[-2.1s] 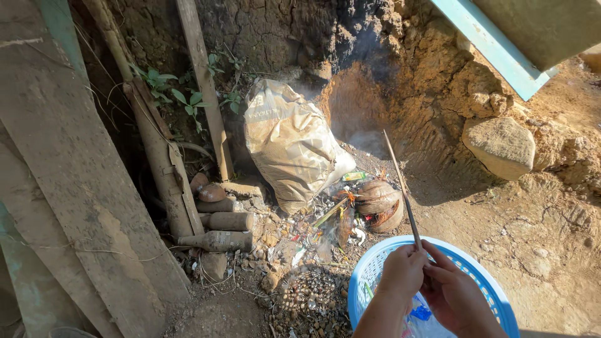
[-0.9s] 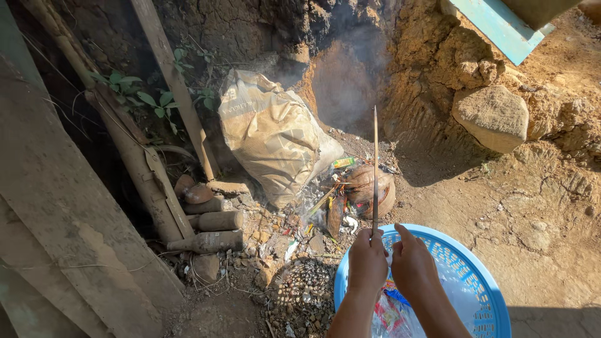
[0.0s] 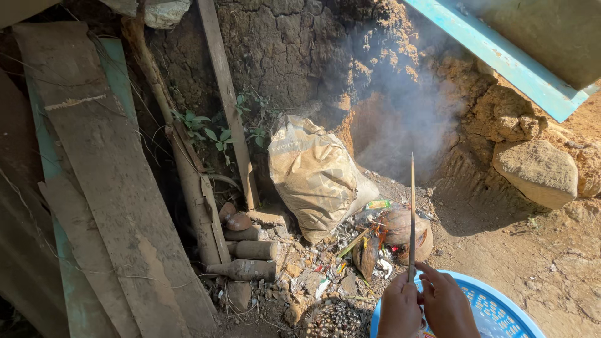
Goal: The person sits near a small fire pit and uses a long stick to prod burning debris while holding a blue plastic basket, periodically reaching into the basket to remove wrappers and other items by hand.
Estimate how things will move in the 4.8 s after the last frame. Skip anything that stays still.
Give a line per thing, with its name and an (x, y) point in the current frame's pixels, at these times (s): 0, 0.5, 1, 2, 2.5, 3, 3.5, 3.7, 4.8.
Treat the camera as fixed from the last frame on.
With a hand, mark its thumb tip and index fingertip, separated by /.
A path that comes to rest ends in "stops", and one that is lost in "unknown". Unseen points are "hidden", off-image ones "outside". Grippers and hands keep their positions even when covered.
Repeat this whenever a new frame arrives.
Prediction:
long thin wooden stick: (412, 221) (428, 214) (427, 206) (462, 202) (433, 216) (459, 252) (530, 321) (537, 319) outside
left hand: (412, 283)/(421, 275) (423, 277)/(433, 277) (425, 261)/(436, 263) (412, 257)/(417, 259) (440, 274)/(453, 276) outside/(468, 335) outside outside outside
right hand: (425, 280)/(420, 263) (428, 267)/(430, 252) (452, 249)/(473, 232) (469, 263)/(472, 244) (453, 272)/(450, 254) (478, 334)/(466, 310) outside outside outside

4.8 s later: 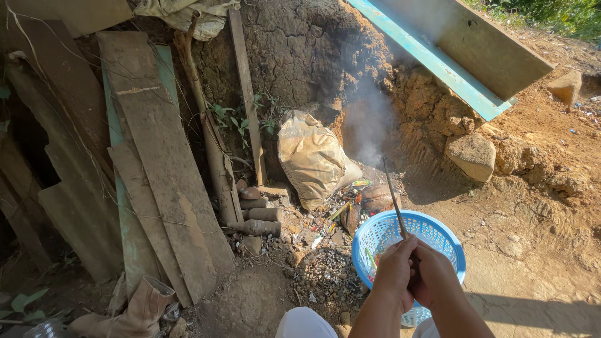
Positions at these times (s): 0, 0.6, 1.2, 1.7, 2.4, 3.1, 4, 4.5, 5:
long thin wooden stick: (395, 204) (393, 209) (391, 210) (392, 214) (391, 213) (390, 211) (391, 213) stops
left hand: (411, 236)/(415, 246) (409, 241)/(415, 247) (408, 246)/(413, 252) (407, 245)/(413, 252) (408, 246)/(413, 253) (407, 243)/(411, 252) (408, 246)/(414, 255) stops
right hand: (412, 243)/(402, 238) (412, 247)/(400, 242) (411, 252)/(399, 249) (411, 252)/(401, 247) (411, 252)/(399, 247) (409, 250)/(398, 243) (410, 252)/(399, 246) stops

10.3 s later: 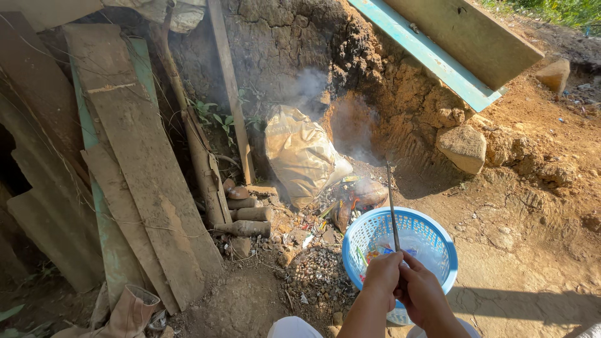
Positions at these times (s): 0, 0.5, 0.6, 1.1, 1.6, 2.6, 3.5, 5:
long thin wooden stick: (393, 211) (388, 190) (394, 191) (391, 205) (368, 220) (366, 212) (340, 204) (343, 231)
blue plastic basket: (399, 261) (399, 261) (399, 261) (399, 261) (371, 283) stops
left hand: (399, 254)/(404, 261) (402, 230)/(399, 227) (404, 228)/(401, 225) (417, 229)/(409, 232) (403, 231)/(395, 236) (369, 244)/(372, 247) (358, 230)/(361, 233) (356, 276)/(354, 275)
right hand: (401, 263)/(394, 254) (402, 239)/(400, 237) (407, 237)/(409, 238) (429, 245)/(421, 232) (404, 258)/(400, 260) (400, 263)/(389, 257) (360, 243)/(365, 240) (362, 277)/(358, 264)

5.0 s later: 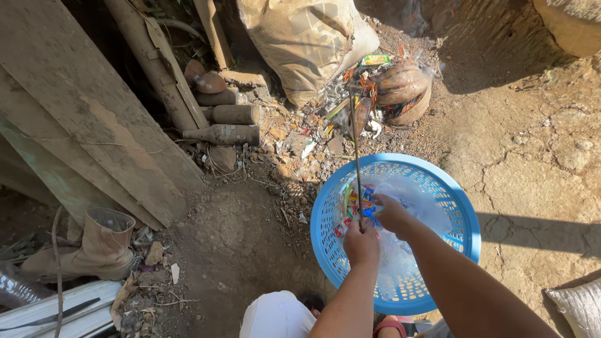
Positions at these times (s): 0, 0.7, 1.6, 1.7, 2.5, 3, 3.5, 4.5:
long thin wooden stick: (357, 160) (345, 153) (348, 125) (348, 120) (370, 109) (365, 95) (365, 91) (466, 106)
dark blue foil wrapper: (368, 205) (368, 201) (385, 173) (388, 160) (388, 110) (389, 90) (369, 82) (369, 82)
left hand: (368, 223)/(366, 220) (365, 225)/(360, 213) (368, 192)/(367, 185) (369, 189)/(369, 181) (378, 160)/(381, 152) (370, 140)/(378, 139) (371, 140)/(374, 133) (451, 210)/(443, 190)
right hand: (376, 218)/(373, 200) (375, 215)/(381, 190) (409, 160)/(412, 155) (416, 153)/(419, 149) (407, 125)/(406, 127) (396, 102)/(394, 103) (380, 117)/(376, 120) (454, 192)/(439, 178)

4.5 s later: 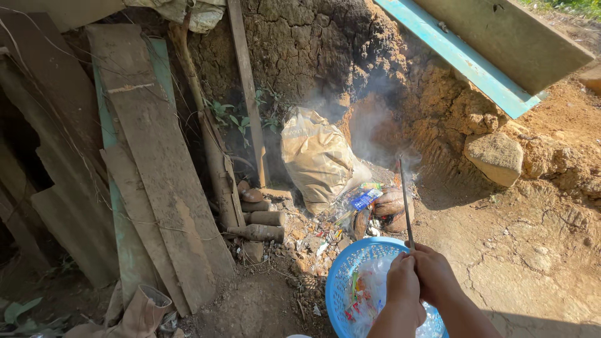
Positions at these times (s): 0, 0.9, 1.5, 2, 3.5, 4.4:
long thin wooden stick: (406, 205) (395, 242) (430, 214) (431, 207) (411, 227) (404, 246)
blue plastic basket: (386, 296) (380, 301) (399, 264) (405, 259) (411, 267) (411, 267)
left hand: (407, 257)/(405, 251) (393, 288)/(391, 285) (411, 263)/(407, 260) (421, 262)/(417, 260) (427, 272)/(432, 277) (418, 285)/(421, 294)
right hand: (409, 250)/(402, 245) (428, 283)/(416, 274) (454, 265)/(443, 255) (450, 261)/(451, 251) (427, 265)/(419, 258) (421, 286)/(409, 281)

